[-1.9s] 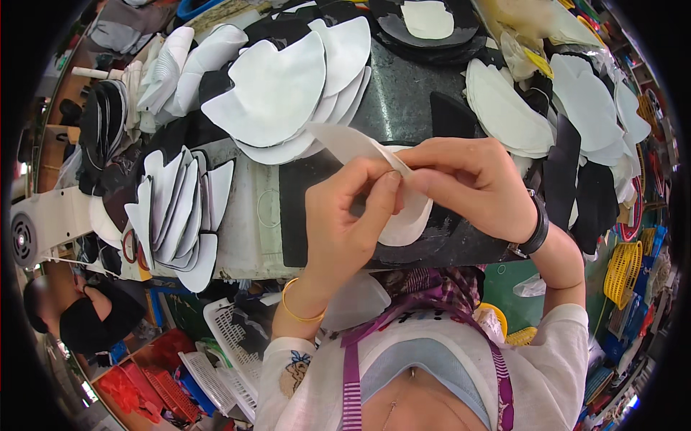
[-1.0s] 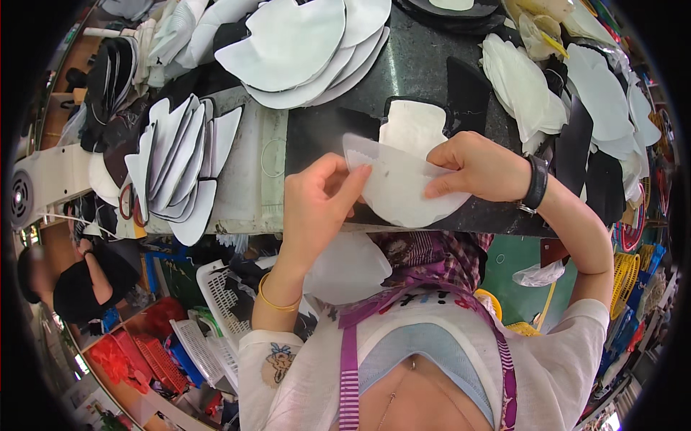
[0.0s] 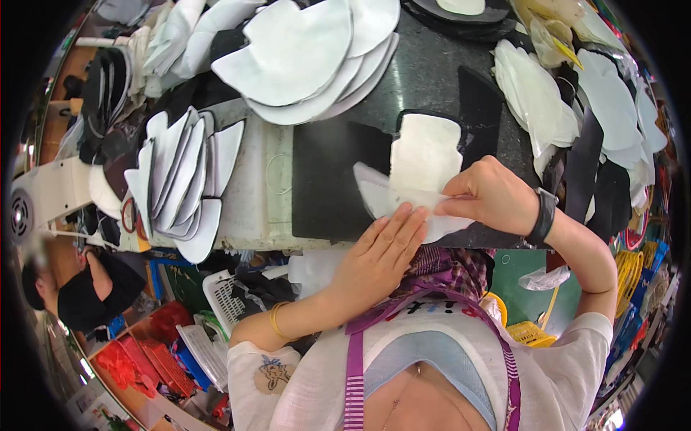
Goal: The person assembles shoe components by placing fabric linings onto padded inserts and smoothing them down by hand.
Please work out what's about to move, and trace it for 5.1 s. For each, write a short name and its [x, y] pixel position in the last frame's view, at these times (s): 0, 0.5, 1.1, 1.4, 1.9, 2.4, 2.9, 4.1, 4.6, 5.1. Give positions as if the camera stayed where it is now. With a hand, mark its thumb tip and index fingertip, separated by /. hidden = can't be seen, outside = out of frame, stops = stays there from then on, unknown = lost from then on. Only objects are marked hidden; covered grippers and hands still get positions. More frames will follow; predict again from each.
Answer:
translucent crescent sheet: [408, 203] [409, 205] [425, 198] [392, 186] [392, 186] [392, 186] [392, 186] [392, 186] [424, 215] [427, 206]
white winged fabric lining: [607, 97] [607, 97] [611, 101] [526, 135] [453, 154] [456, 173] [409, 177] [410, 295] [379, 279] [392, 279]
translucent winged backing sheet: hidden hidden hidden hidden hidden [434, 162] hidden [338, 267] stops
left hand: [407, 268]/[421, 223] [411, 261]/[416, 226] [416, 230]/[428, 217] [441, 186]/[475, 170] [433, 213]/[431, 223] [423, 257]/[419, 266] [300, 207]/[393, 190] [363, 202]/[357, 193] [387, 194]/[400, 173] [385, 239]/[388, 229]
right hand: [445, 212]/[460, 204] [479, 180]/[487, 171] [631, 115]/[631, 110] [504, 225]/[506, 185] [461, 266]/[462, 197] [463, 65]/[460, 60] [399, 283]/[388, 271] [471, 309]/[467, 301] [435, 291]/[428, 281] [429, 285]/[428, 272]

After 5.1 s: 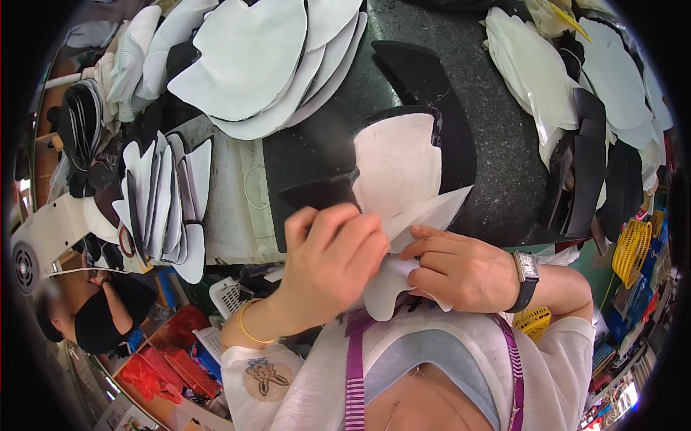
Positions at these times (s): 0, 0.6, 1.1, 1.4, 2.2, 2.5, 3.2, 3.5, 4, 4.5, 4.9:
translucent crescent sheet: [416, 219] [409, 222] [403, 217] [404, 219] [397, 220] [398, 210] [393, 221] [393, 221] hidden hidden hidden
white winged fabric lining: [387, 289] [388, 287] [385, 287] [385, 286] [374, 283] [378, 297] [424, 294] [412, 273] [400, 194] [399, 185] [398, 193]
left hand: [375, 249]/[376, 242] [373, 264]/[382, 253] [377, 238]/[351, 223] [380, 226]/[347, 202] [309, 207]/[301, 186] [382, 257]/[399, 230] [369, 376]/[368, 271] [345, 275]/[340, 244] [320, 184]/[314, 204] [296, 178]/[282, 190] [327, 201]/[331, 194]
right hand: [426, 293]/[424, 281] [427, 290]/[425, 279] [427, 288]/[427, 278] [426, 286]/[425, 278] [418, 282]/[419, 269] [424, 277]/[427, 266] [455, 281]/[448, 264] [450, 263]/[449, 253] [448, 177]/[448, 168] [441, 167]/[441, 164] [438, 169]/[435, 169]

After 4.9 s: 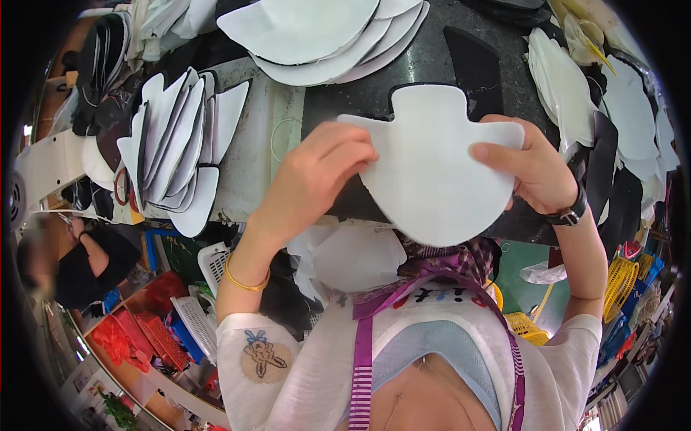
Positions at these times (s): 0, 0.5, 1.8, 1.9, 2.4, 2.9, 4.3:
white winged fabric lining: [434, 167] [433, 161] [415, 151] [412, 150] [421, 150] [439, 149] [280, 29]
left hand: [360, 165]/[368, 156] [379, 194]/[381, 177] [438, 255]/[457, 188] [435, 255]/[456, 190] [447, 206]/[460, 186] [442, 200]/[458, 172] outside
right hand: [476, 150]/[470, 152] [477, 150]/[474, 148] [493, 121]/[489, 95] [494, 120]/[489, 98] [463, 114]/[463, 82] [441, 103]/[450, 89] outside

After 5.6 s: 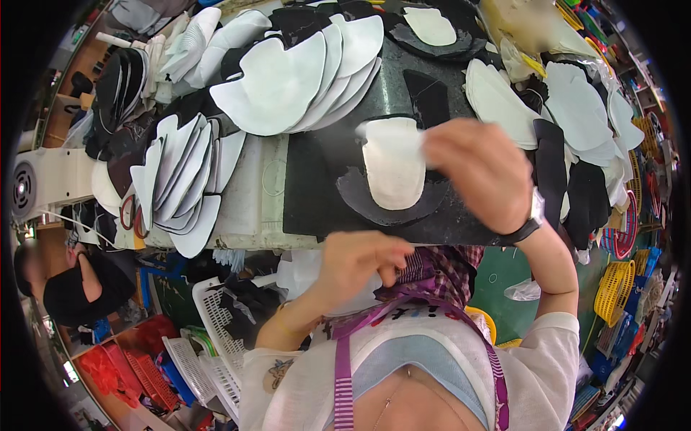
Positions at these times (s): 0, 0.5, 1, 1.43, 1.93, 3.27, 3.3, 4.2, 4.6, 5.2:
translucent crescent sheet: [397, 140] [345, 150] [351, 133] [361, 131] [385, 133] [396, 197] [396, 197] [393, 193] [403, 197] [407, 212]
left hand: [399, 262]/[405, 252] [379, 179]/[386, 176] [379, 156]/[387, 152] [383, 157]/[383, 159] [345, 148]/[333, 164] [356, 188]/[344, 202] [356, 189]/[344, 203] [375, 248]/[396, 214] [365, 264]/[396, 217] [366, 251]/[365, 247]
right hand: [450, 175]/[438, 150] [398, 189]/[384, 170] [400, 153]/[386, 136] [397, 153]/[395, 143] [434, 124]/[432, 126] [414, 197]/[418, 187] [415, 197]/[419, 187] [426, 194]/[429, 181] [436, 191]/[442, 180] [564, 133]/[568, 130]

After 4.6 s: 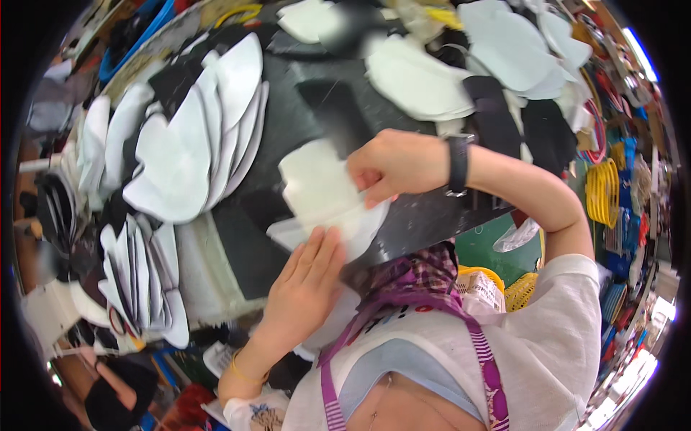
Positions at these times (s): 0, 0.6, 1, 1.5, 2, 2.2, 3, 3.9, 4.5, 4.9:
translucent crescent sheet: [335, 230] [340, 252] [340, 252] [340, 252] [340, 252] [340, 252] [340, 252] hidden hidden hidden
white winged fabric lining: [507, 45] [503, 43] [503, 54] [351, 172] [346, 224] [353, 226] [282, 319] [320, 228] [323, 230] [324, 233]
translucent winged backing sheet: hidden hidden hidden hidden [332, 249] [314, 298] hidden [284, 322] stops
left hand: [331, 297]/[338, 247] [323, 293]/[319, 293] [369, 253]/[380, 266] [328, 233]/[351, 236] [356, 316]/[357, 310] [288, 336]/[294, 343] [220, 360]/[235, 284] [268, 240]/[229, 220] [271, 243]/[265, 236] [279, 245]/[266, 234]
right hand: [368, 204]/[372, 189] [493, 75]/[496, 69] [507, 94]/[498, 66] [375, 253]/[359, 227] [309, 154]/[311, 136] [310, 132]/[319, 119] [386, 315]/[358, 270] [382, 227]/[371, 208] [380, 215]/[368, 195] [378, 225]/[367, 207]

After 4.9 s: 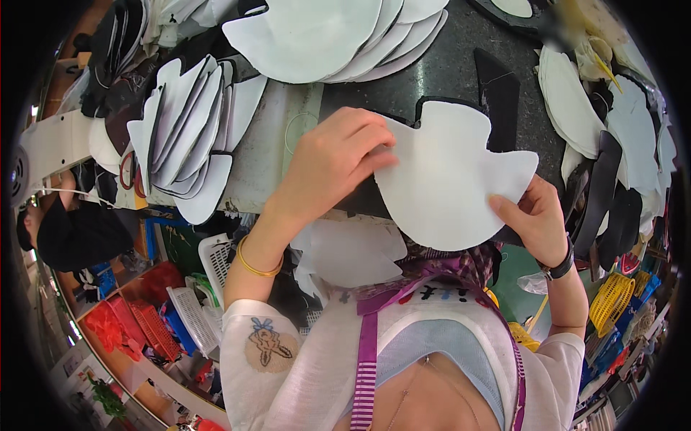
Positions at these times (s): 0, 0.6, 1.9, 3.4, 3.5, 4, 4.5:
black shoe upper with white pad: [497, 97] [497, 97] [497, 97] [497, 97] [497, 97] [497, 97] outside
white winged fabric lining: [448, 178] [445, 171] [440, 165] [447, 168] [452, 170] [445, 169] [367, 40]
left hand: [388, 163]/[385, 144] [386, 191]/[388, 164] [450, 260]/[463, 189] [423, 169]/[423, 155] [425, 170]/[428, 151] [414, 167]/[428, 131] [296, 52]/[216, 29]
right hand: [492, 201]/[487, 179] [496, 181]/[494, 167] [506, 155]/[517, 157] [463, 117]/[468, 108] [459, 113]/[465, 109] [461, 121]/[461, 110] outside

